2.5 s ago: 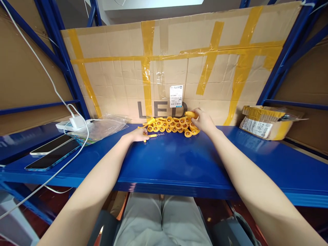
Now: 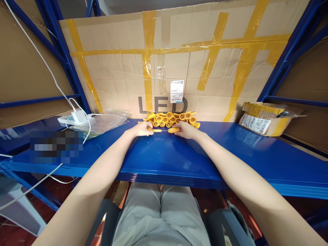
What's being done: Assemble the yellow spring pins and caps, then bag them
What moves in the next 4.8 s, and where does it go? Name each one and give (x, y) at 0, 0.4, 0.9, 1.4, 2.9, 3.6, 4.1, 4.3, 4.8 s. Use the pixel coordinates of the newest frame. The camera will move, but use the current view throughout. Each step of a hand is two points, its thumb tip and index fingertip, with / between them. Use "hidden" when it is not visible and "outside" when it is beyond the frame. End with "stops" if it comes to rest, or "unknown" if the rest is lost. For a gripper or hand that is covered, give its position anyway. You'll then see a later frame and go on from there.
yellow T-handle spring pin: (155, 131) (156, 130) (157, 130) (157, 131) (157, 132) (156, 132) (155, 130) (158, 119) (170, 107)
yellow plastic cap: (174, 130) (170, 130) (168, 130) (169, 130) (170, 131) (170, 132) (170, 130) (173, 119) (175, 105)
left hand: (152, 134)/(152, 130) (154, 134)/(154, 133) (155, 135)/(155, 134) (156, 135)/(155, 133) (157, 136)/(156, 134) (161, 136)/(155, 134) (159, 134)/(158, 130) (158, 127)/(157, 117) (152, 128)/(151, 130)
right hand: (175, 134)/(171, 129) (170, 134)/(166, 129) (169, 133)/(165, 127) (168, 131)/(168, 130) (169, 137)/(167, 129) (169, 136)/(169, 133) (170, 133)/(169, 130) (174, 122)/(173, 117) (176, 109)/(175, 107)

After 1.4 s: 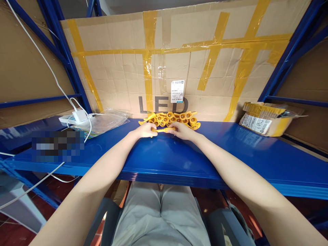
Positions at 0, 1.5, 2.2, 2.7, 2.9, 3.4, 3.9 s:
yellow T-handle spring pin: (157, 131) (157, 132) (157, 132) (156, 130) (159, 119) (171, 107) hidden
yellow plastic cap: (169, 130) (170, 131) (170, 131) (170, 129) (174, 119) (175, 105) (177, 114)
left hand: (156, 135)/(156, 133) (157, 136)/(157, 133) (161, 136)/(156, 133) (159, 134)/(159, 130) (158, 127)/(157, 117) (153, 128)/(152, 130) (153, 117)/(151, 118)
right hand: (169, 131)/(168, 130) (169, 137)/(167, 128) (169, 136)/(169, 132) (170, 133)/(169, 130) (175, 122)/(174, 117) (176, 109)/(176, 106) (174, 112)/(175, 115)

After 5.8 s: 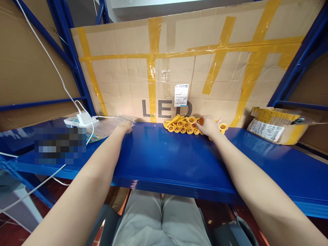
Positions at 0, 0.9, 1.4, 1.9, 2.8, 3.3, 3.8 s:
yellow T-handle spring pin: hidden hidden hidden hidden hidden (175, 106) (157, 134)
yellow plastic cap: (200, 122) (200, 121) (200, 122) (200, 121) (201, 121) (188, 111) (169, 135)
clear plastic bag: (117, 124) (119, 125) (113, 118) (106, 111) (144, 128) stops
right hand: (196, 123)/(199, 121) (197, 123)/(198, 119) (197, 123)/(198, 119) (198, 123)/(198, 119) (197, 123)/(198, 119) (188, 116)/(187, 106) (173, 139)/(167, 134)

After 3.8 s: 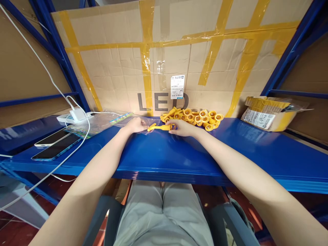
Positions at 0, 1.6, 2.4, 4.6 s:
yellow T-handle spring pin: (154, 127) hidden (154, 127) (147, 128)
yellow plastic cap: (166, 128) hidden (165, 129) (154, 130)
clear plastic bag: (142, 124) (152, 126) (157, 126) (159, 127)
left hand: (149, 128)/(145, 129) (137, 120)/(132, 119) (141, 123)/(144, 125) (143, 125)/(149, 125)

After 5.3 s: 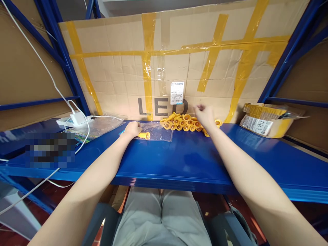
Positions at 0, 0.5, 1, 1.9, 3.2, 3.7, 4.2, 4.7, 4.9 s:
assembled yellow pin with cap: hidden (208, 132) (211, 123) (215, 105) (161, 132) (162, 135) (163, 134) (163, 135) (168, 136)
left hand: (140, 128)/(140, 128) (141, 130)/(143, 127) (142, 129)/(144, 128) (142, 129)/(145, 129) (143, 128)/(144, 125) (147, 129)/(147, 126) stops
right hand: (194, 109)/(192, 111) (200, 130)/(202, 127) unknown

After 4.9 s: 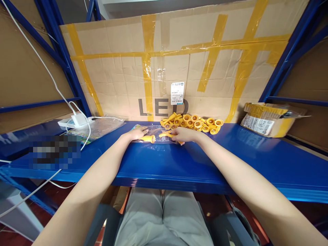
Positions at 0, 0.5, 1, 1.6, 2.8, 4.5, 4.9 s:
assembled yellow pin with cap: (169, 136) (166, 139) (162, 134) (161, 135) (158, 132) (148, 128) (148, 128)
assembled yellow pin with cap: hidden hidden hidden hidden (218, 124) (213, 122) (215, 116)
left hand: (149, 130)/(149, 127) (149, 130)/(149, 127) (150, 127)/(151, 126) (152, 122)/(154, 125) (156, 129)/(156, 127) (147, 127)/(147, 126) (147, 127)/(146, 125)
right hand: (171, 142)/(171, 141) (170, 145)/(163, 141) (165, 139)/(161, 136) (166, 141)/(163, 134) (162, 137)/(159, 137) (207, 125)/(208, 121) (211, 119)/(214, 116)

